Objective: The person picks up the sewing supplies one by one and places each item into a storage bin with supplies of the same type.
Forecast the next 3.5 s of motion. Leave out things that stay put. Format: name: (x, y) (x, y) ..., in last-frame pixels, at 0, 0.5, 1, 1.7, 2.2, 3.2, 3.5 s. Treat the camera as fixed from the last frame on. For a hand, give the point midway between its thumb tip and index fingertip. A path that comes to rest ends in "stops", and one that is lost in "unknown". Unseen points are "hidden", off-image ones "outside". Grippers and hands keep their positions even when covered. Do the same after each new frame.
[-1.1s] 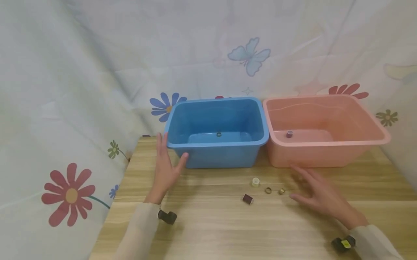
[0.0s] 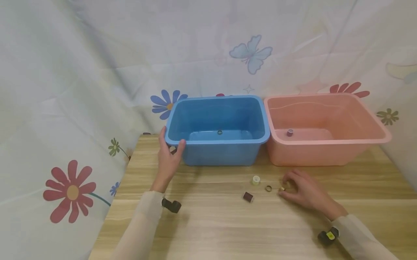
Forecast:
shiny gold thimble ring: (282, 189) (284, 187) (284, 187) (283, 178) (283, 168) (263, 123) (257, 109)
right hand: (275, 187) (276, 186) (276, 187) (276, 178) (275, 168) unknown

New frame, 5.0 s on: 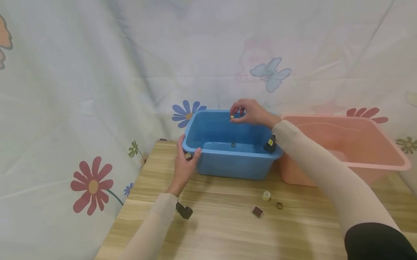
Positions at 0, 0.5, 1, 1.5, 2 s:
shiny gold thimble ring: hidden (229, 118) (228, 126) hidden hidden

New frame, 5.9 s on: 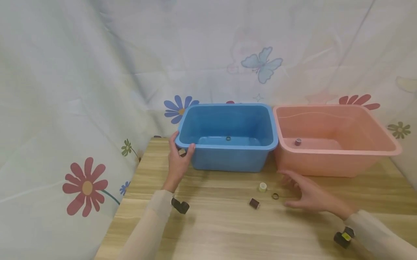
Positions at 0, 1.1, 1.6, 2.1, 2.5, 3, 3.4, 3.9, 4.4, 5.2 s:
dark bronze thimble ring: (276, 196) (277, 198) (278, 199) (280, 197) (281, 194) (281, 192) (280, 183) (276, 170) (270, 152) (255, 127)
right hand: (275, 186) (273, 197) (273, 198) (274, 195) (276, 193) (275, 190) (274, 181) (271, 170) (265, 152) (250, 128)

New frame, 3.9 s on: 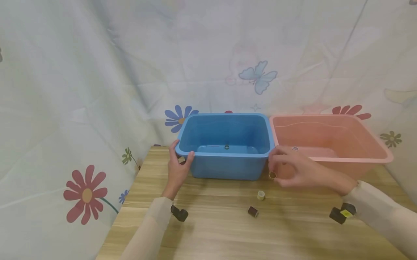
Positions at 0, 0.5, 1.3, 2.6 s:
dark bronze thimble ring: (272, 175) (266, 157) (251, 133) (239, 115)
right hand: (268, 175) (262, 158) (247, 135) (234, 117)

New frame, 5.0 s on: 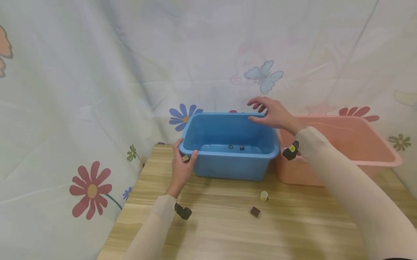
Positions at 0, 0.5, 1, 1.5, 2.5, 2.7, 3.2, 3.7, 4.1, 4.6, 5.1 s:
right hand: (244, 113) (248, 120) (258, 130) (269, 138) (280, 163) (275, 172) (266, 184) (261, 194) stops

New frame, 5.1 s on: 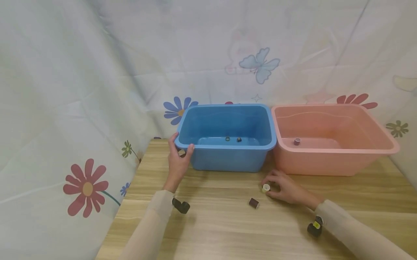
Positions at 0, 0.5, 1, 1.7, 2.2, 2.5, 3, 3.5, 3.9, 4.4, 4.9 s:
pale yellow thread spool: (266, 188) (266, 187) (267, 186) (270, 180) (275, 165) (278, 154) (287, 133) (291, 120) (296, 111) (308, 104) (318, 103)
right hand: (258, 188) (258, 186) (259, 185) (262, 180) (267, 167) (270, 155) (277, 135) (282, 122) (287, 115) (298, 106) (306, 105)

